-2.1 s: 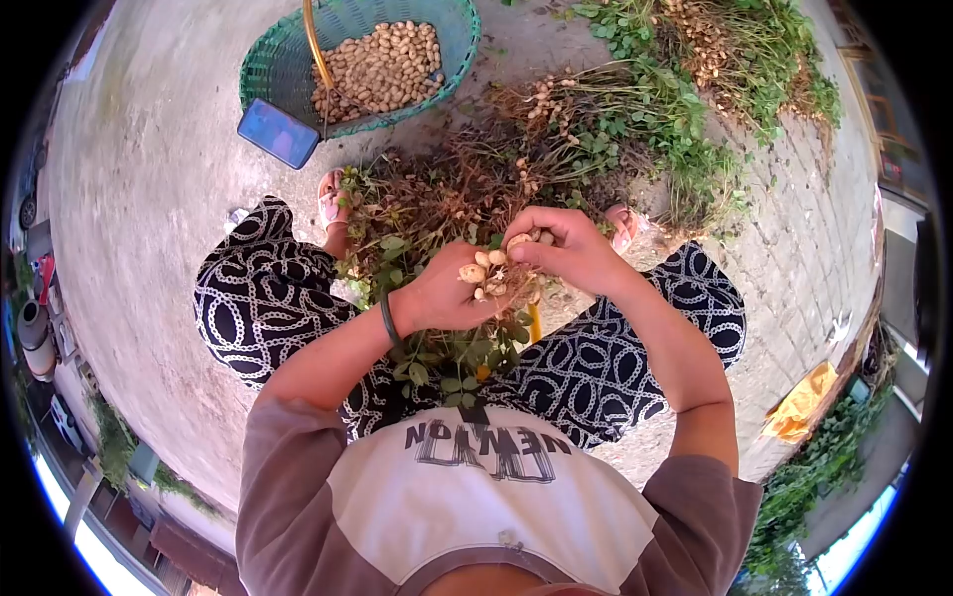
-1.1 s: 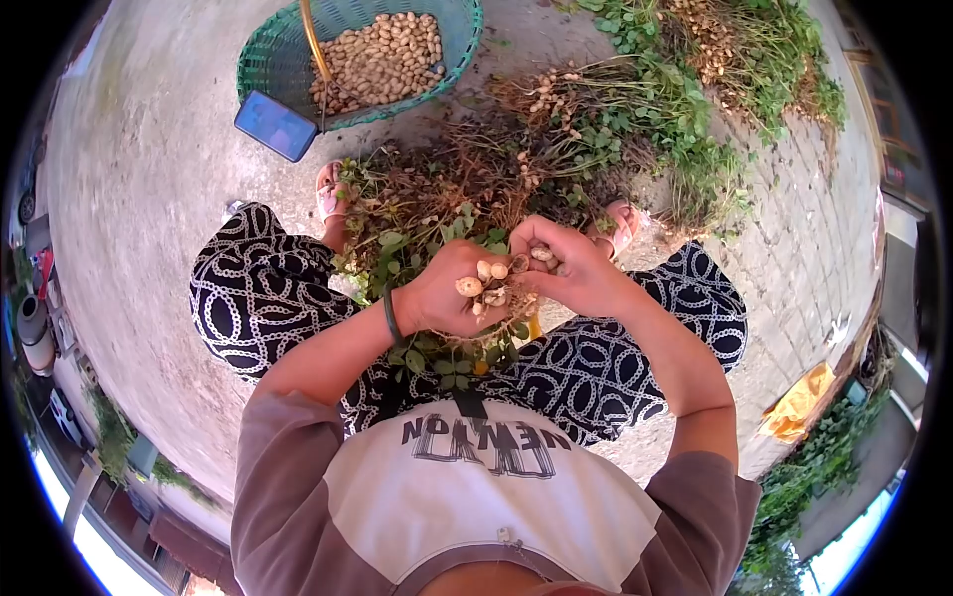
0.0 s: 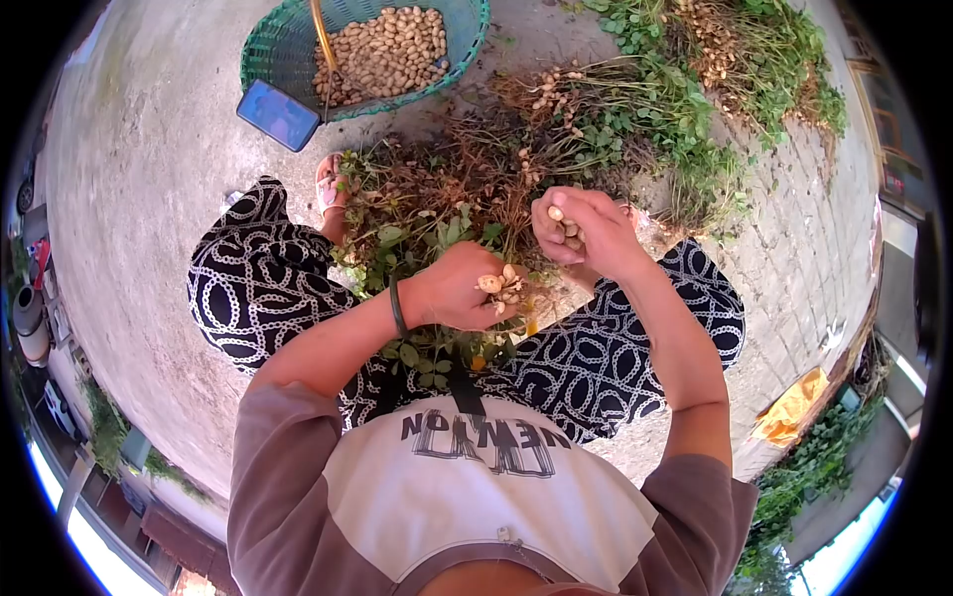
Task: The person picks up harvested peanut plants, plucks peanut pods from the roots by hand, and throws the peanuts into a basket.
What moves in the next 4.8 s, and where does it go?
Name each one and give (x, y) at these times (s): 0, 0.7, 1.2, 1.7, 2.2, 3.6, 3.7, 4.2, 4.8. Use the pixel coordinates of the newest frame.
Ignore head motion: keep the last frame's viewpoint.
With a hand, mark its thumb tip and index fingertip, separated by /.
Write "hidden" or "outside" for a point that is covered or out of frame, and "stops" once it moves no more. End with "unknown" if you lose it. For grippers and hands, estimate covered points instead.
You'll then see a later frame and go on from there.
leafy peanut plant with pods: (465, 317) (466, 311) (470, 315) (468, 307) (466, 265) hidden hidden hidden hidden
leafy peanut plant with pods: hidden hidden hidden hidden hidden (521, 241) (510, 242) (487, 238) (489, 253)
handful of peanut pods: (566, 228) (549, 233) (528, 242) (554, 174) hidden hidden hidden hidden hidden
left hand: (514, 309)/(501, 292) (513, 301)/(497, 290) (516, 297)/(513, 277) (516, 286)/(507, 263) (496, 209)/(493, 205) (530, 212)/(520, 191) (521, 199)/(514, 178) (505, 185)/(512, 171) (518, 211)/(523, 194)
right hand: (547, 213)/(538, 242) (517, 258)/(502, 245) (515, 246)/(506, 242) (533, 135)/(527, 145) (523, 19)/(525, 9) (545, 222)/(553, 214) (523, 229)/(534, 222) (508, 257)/(508, 222) (547, 202)/(547, 187)

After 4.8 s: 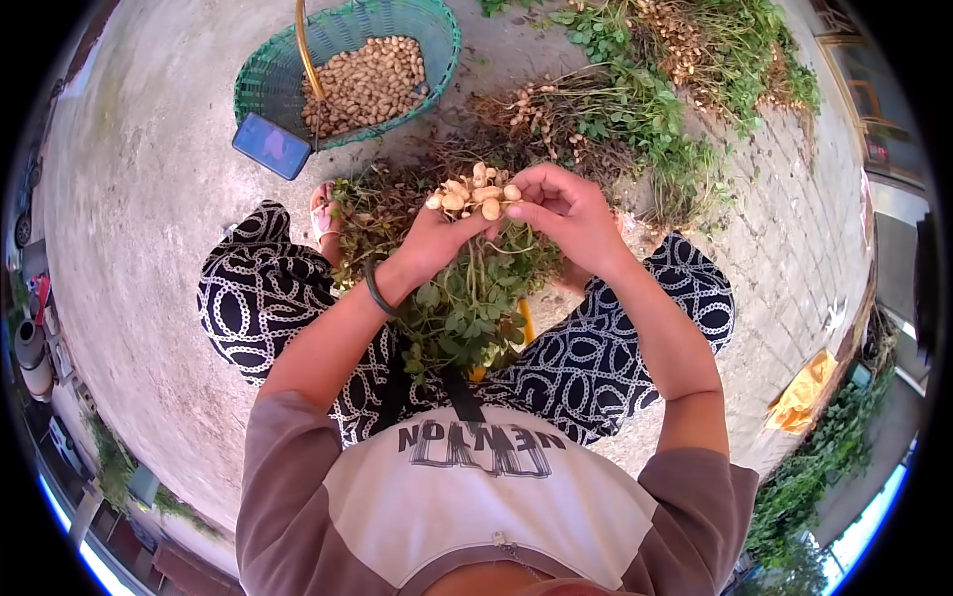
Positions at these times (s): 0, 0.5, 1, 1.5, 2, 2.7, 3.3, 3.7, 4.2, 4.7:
leafy peanut plant with pods: (474, 253) (470, 256) (469, 266) (472, 270) (475, 276) (476, 280) (480, 285) (481, 292) (478, 299) (469, 277)
handful of peanut pods: hidden (523, 208) (523, 214) (535, 202) (556, 189) (547, 223) (540, 206) (548, 215) (521, 247) (543, 214)
left hand: (496, 212)/(501, 197) (491, 208)/(495, 211) (492, 221)/(496, 220) (498, 233)/(491, 227) (511, 242)/(502, 245) (516, 261)/(505, 261) (513, 265)/(509, 254) (518, 282)/(512, 198) (502, 273)/(504, 192) (504, 243)/(498, 240)
right hand: (521, 200)/(520, 187) (511, 208)/(513, 210) (495, 235)/(495, 209) (505, 207)/(510, 199) (547, 170)/(542, 166) (521, 199)/(513, 206) (509, 208)/(522, 196) (515, 227)/(514, 228) (493, 262)/(487, 247) (523, 201)/(517, 203)

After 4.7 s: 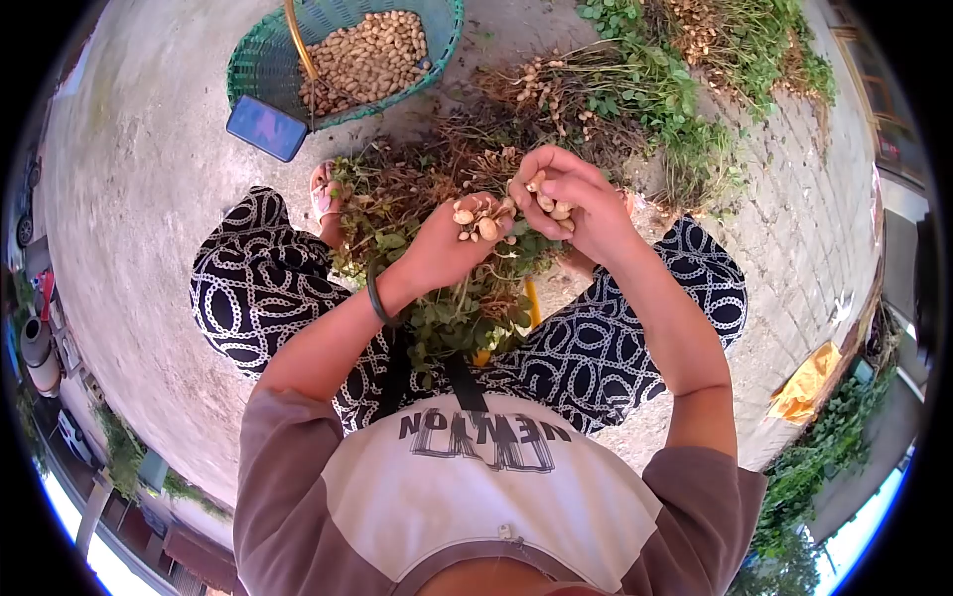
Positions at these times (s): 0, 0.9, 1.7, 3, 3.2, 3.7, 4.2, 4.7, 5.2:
leafy peanut plant with pods: (471, 265) (464, 269) (460, 280) (475, 249) (469, 244) (413, 304) (387, 323) (408, 309) (396, 316)
handful of peanut pods: (551, 201) (519, 224) (510, 213) hidden hidden hidden hidden hidden hidden
left hand: (508, 229)/(502, 226) (500, 228)/(490, 202) (496, 236)/(476, 212) (477, 223)/(499, 205) (469, 222)/(491, 201) (451, 229)/(454, 190) (443, 240)/(456, 200) (454, 245)/(462, 199) (446, 247)/(459, 202)
right hand: (529, 186)/(522, 188) (493, 238)/(503, 219) (479, 226)/(488, 214) (675, 137)/(668, 140) (615, 255)/(617, 264) (627, 265)/(630, 255) (618, 287)/(624, 270) (650, 287)/(636, 289) (622, 282)/(627, 280)

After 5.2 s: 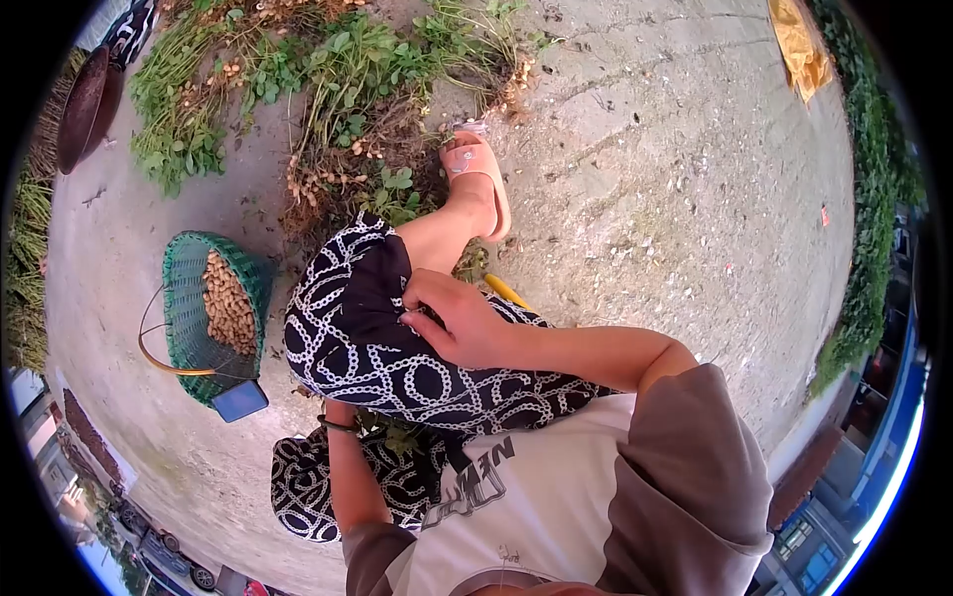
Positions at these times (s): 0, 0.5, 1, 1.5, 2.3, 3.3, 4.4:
peanut plant with long taproot: hidden hidden (371, 120) (327, 201) (298, 378) (298, 383) (309, 388)
left hand: (369, 360)/(342, 330) (364, 357)/(334, 340) (336, 352)/(304, 328) (321, 355)/(309, 327) (283, 360)/(272, 336) (290, 369)/(292, 356) (305, 369)/(307, 354)
right hand: (414, 298)/(419, 288) (463, 192)/(468, 200) (374, 133)/(375, 120) (331, 227)/(335, 213) (280, 361)/(265, 340) (286, 367)/(277, 347) (253, 321)/(265, 341)

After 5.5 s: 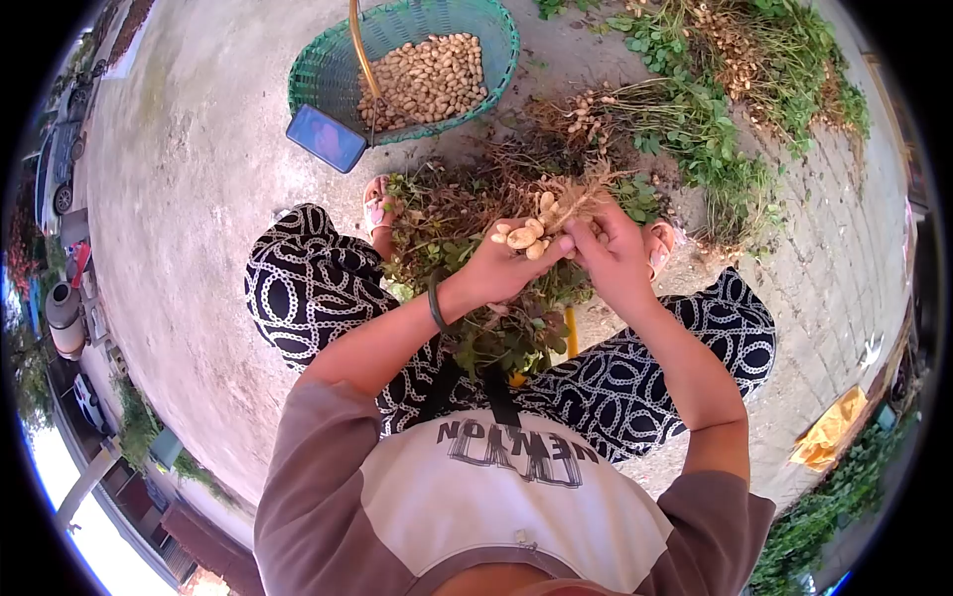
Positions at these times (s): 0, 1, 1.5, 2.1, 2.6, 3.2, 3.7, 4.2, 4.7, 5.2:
peanut plant with long taproot: (521, 256) (518, 265) (528, 292) (522, 277) (510, 258) (508, 253) (479, 234) (498, 241) (523, 249) (519, 246)
handful of peanut pods: hidden (596, 224) (631, 198) (598, 257) (607, 235) (585, 253) (487, 75) hidden hidden hidden
left hand: (566, 239)/(556, 253) (554, 257)/(555, 260) (568, 301)/(560, 274) (564, 278)/(563, 256) (547, 249)/(543, 244) (537, 241)/(536, 252) (503, 210)/(503, 211) (526, 227)/(527, 231) (553, 239)/(554, 241) (542, 230)/(544, 217)
right hand: (569, 216)/(565, 205) (567, 222)/(563, 215) (602, 194)/(599, 195) (571, 228)/(555, 220) (599, 205)/(586, 208) (568, 221)/(561, 227) (493, 48)/(488, 62) (545, 208)/(550, 198) (567, 235)/(567, 217) (579, 232)/(575, 201)

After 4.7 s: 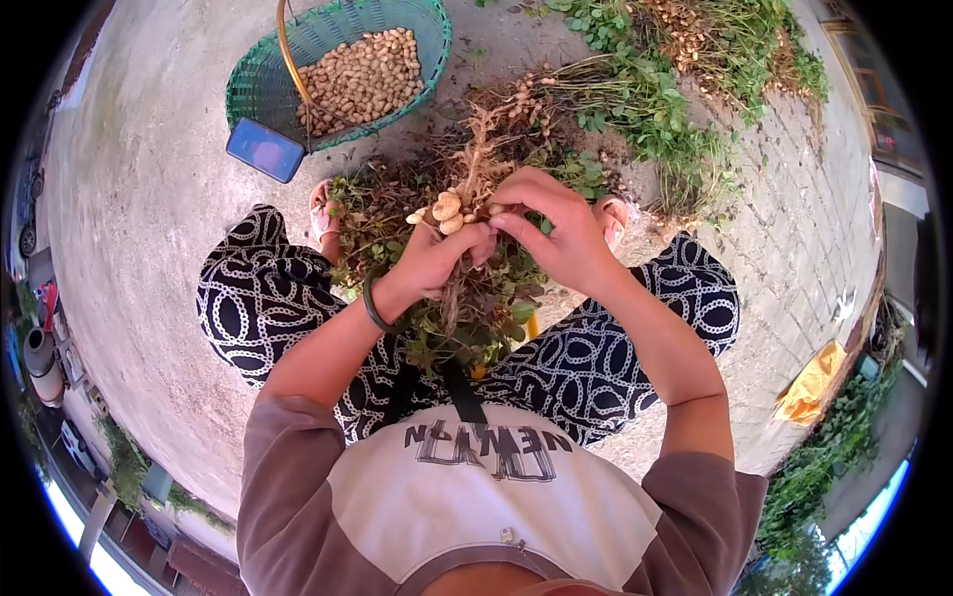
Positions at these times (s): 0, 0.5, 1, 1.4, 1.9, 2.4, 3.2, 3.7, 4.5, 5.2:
peanut plant with long taproot: (459, 241) (456, 239) (464, 249) (451, 244) (461, 251) (465, 256) (466, 263) hidden hidden hidden
bushy peanut plant with pods: hidden hidden (585, 95) (585, 95) (585, 95) (585, 95) (585, 95) (585, 95) (584, 100) (683, 124)
handful of peanut pods: hidden (531, 200) (529, 195) (527, 191) (548, 197) (571, 205) (529, 195) (455, 100) hidden hidden
left hand: (488, 228)/(490, 230) (479, 220)/(479, 206) (485, 236)/(493, 222) (485, 221)/(483, 215) (484, 234)/(476, 217) (481, 243)/(466, 220) (488, 251)/(475, 229) (488, 344)/(497, 283) (496, 273)/(497, 252) (554, 287)/(553, 250)
right hand: (500, 223)/(499, 204) (510, 219)/(505, 187) (467, 236)/(478, 199) (530, 176)/(513, 191) (481, 228)/(471, 208) (561, 183)/(553, 190) (507, 193)/(510, 186) (439, 71)/(440, 79) (555, 119)/(563, 91) (682, 127)/(697, 113)

